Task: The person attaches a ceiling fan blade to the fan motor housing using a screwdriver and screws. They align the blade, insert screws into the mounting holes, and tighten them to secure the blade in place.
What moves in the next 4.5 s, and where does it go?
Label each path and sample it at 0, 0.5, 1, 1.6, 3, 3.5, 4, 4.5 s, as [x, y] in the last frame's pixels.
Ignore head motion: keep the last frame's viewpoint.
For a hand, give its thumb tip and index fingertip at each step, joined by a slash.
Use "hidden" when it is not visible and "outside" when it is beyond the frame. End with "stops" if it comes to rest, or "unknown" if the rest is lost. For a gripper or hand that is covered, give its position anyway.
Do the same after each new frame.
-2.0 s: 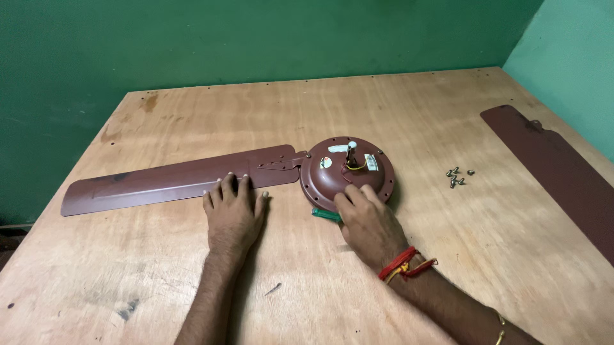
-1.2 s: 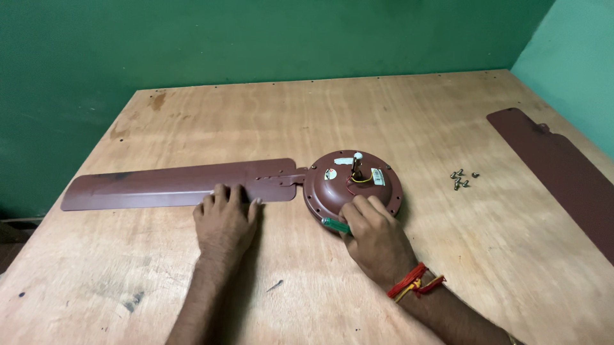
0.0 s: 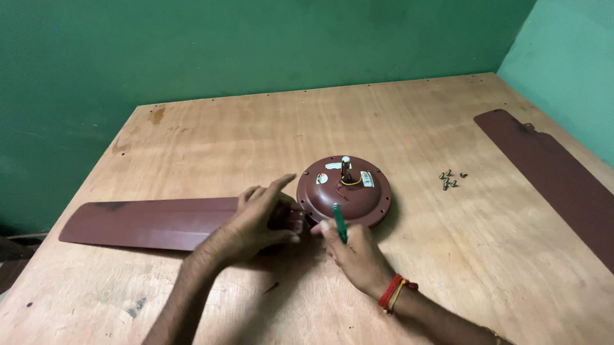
maroon fan blade: [182, 223] [209, 225] [196, 199] [201, 200] [198, 202] [187, 206] [185, 207] [179, 208]
green screwdriver: [341, 225] [352, 220] [400, 189] [396, 184] [469, 152] [337, 181] [324, 184] [338, 138]
left hand: [297, 242]/[295, 175] [339, 317]/[336, 312] [218, 203]/[232, 197] [234, 202]/[236, 195] [234, 200]/[238, 195] [230, 202]/[229, 195] [233, 203]/[232, 198] [225, 203]/[223, 196]
right hand: [324, 224]/[316, 238] [329, 220]/[333, 240] [387, 174]/[383, 180] [389, 179]/[384, 167] [453, 145]/[462, 142] [320, 181]/[317, 168] [317, 180]/[313, 174] [326, 144]/[326, 154]

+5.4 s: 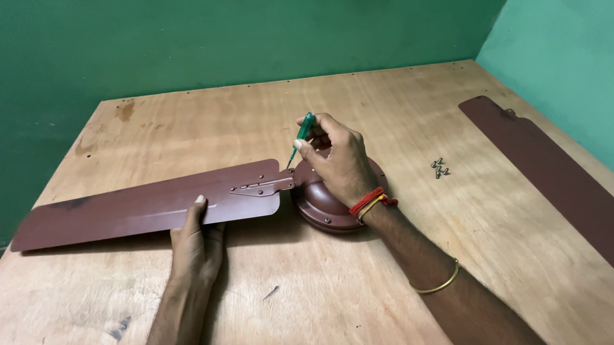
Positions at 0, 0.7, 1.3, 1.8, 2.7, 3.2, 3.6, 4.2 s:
maroon fan blade: [155, 205] [146, 203] [145, 203] [143, 204] [137, 207] stops
green screwdriver: [301, 136] [295, 143] [291, 152] [290, 153] [294, 152] stops
left hand: [202, 200]/[202, 197] [204, 201]/[204, 198] [204, 201]/[204, 200] [206, 202]/[208, 208] [207, 202]/[206, 205] [209, 203]/[205, 207] [210, 203]/[212, 208] [207, 202]/[211, 206]
right hand: [297, 142]/[301, 124] [293, 152]/[294, 123] [289, 162]/[283, 128] [288, 162]/[281, 132] [294, 146]/[286, 125] [296, 150]/[286, 125] [297, 148]/[293, 121] [289, 149]/[290, 134]

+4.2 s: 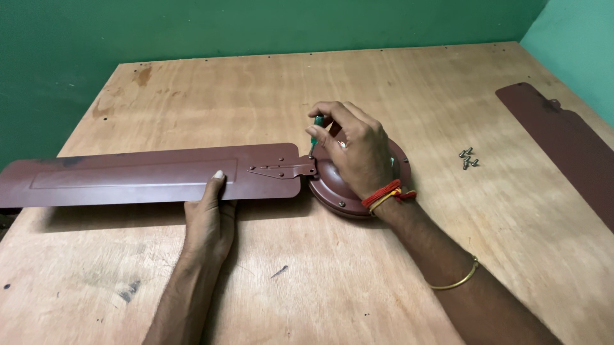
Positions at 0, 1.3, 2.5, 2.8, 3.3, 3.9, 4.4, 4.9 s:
left hand: [221, 177]/[225, 181] [221, 181]/[228, 184] [224, 182]/[217, 194] [223, 181]/[222, 192] [225, 180]/[218, 191] [224, 180]/[224, 185] [225, 181]/[217, 190] [224, 180]/[223, 185]
right hand: [310, 127]/[312, 110] [310, 130]/[315, 105] [319, 126]/[314, 98] [321, 127]/[312, 91] [317, 128]/[323, 103] [316, 127]/[319, 95] [311, 132]/[313, 105] [314, 125]/[320, 110]

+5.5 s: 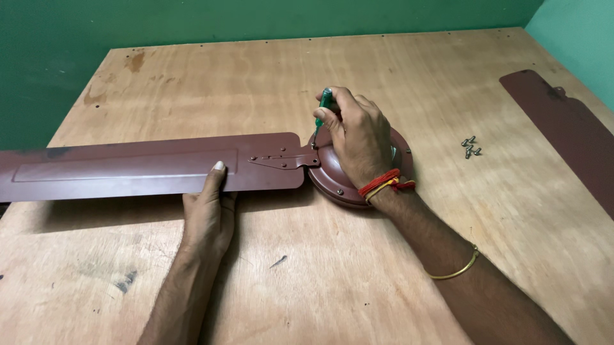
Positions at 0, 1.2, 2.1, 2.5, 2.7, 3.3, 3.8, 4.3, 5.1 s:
left hand: [223, 171]/[209, 178] [193, 159]/[205, 158] [204, 161]/[208, 162] [205, 162]/[208, 162] [206, 162]/[207, 166] [206, 164]/[209, 166] [206, 164]/[208, 169] [207, 165]/[213, 167] [210, 162]/[217, 170]
right hand: [314, 110]/[324, 98] [310, 111]/[322, 99] [308, 114]/[322, 106] [307, 115]/[323, 108] [303, 121]/[323, 111] [304, 120]/[316, 97] [308, 119]/[312, 92] [305, 117]/[313, 93] [307, 119]/[312, 84]

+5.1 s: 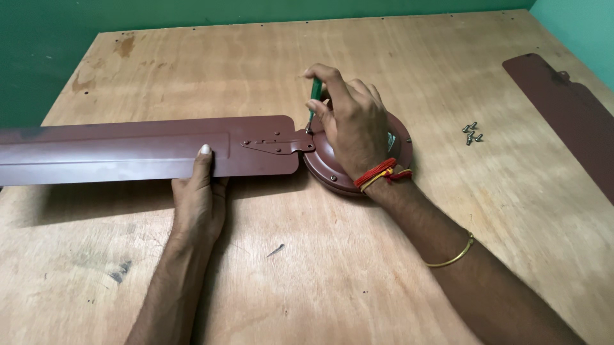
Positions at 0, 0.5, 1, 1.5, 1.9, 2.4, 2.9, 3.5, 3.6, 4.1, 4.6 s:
maroon fan blade: [138, 151] [137, 151] [138, 151] [137, 148] [141, 149] [140, 149] [157, 155] [147, 151] [150, 149] [154, 150] [147, 153]
left hand: [206, 150]/[214, 159] [206, 152]/[209, 153] [207, 150]/[214, 154] [205, 152]/[208, 150] [210, 149]/[220, 153] [207, 147]/[213, 146] [201, 145]/[208, 143] [204, 146]/[203, 141] [203, 147]/[205, 141] [192, 144]/[192, 136] [203, 146]/[206, 146]
right hand: [307, 105]/[311, 67] [311, 102]/[318, 67] [308, 101]/[315, 64] [303, 104]/[306, 77] [308, 89]/[304, 75] [313, 86]/[312, 81] [296, 81]/[317, 82] [314, 79]/[303, 80] [308, 106]/[308, 104] [294, 104]/[308, 124] [297, 124]/[314, 110]

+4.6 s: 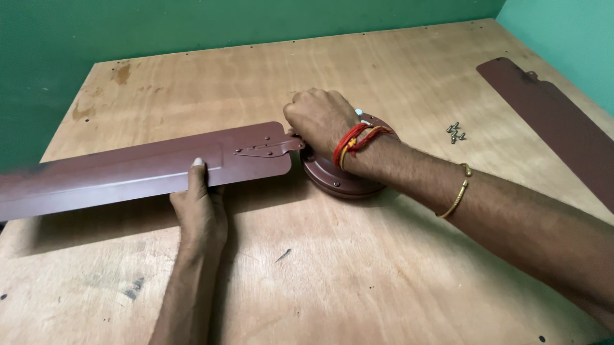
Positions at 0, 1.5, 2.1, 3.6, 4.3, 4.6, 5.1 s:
left hand: [199, 162]/[202, 162] [197, 164]/[203, 164] [201, 164]/[206, 163] [209, 166]/[209, 164] [210, 167]/[211, 167] [212, 167]/[212, 168] [219, 170]/[217, 172]
right hand: [288, 133]/[303, 120] [298, 146]/[311, 138] [302, 138]/[300, 134] [306, 138]/[308, 134] [306, 141]/[307, 140] [306, 141]/[306, 141] [312, 140]/[312, 141]

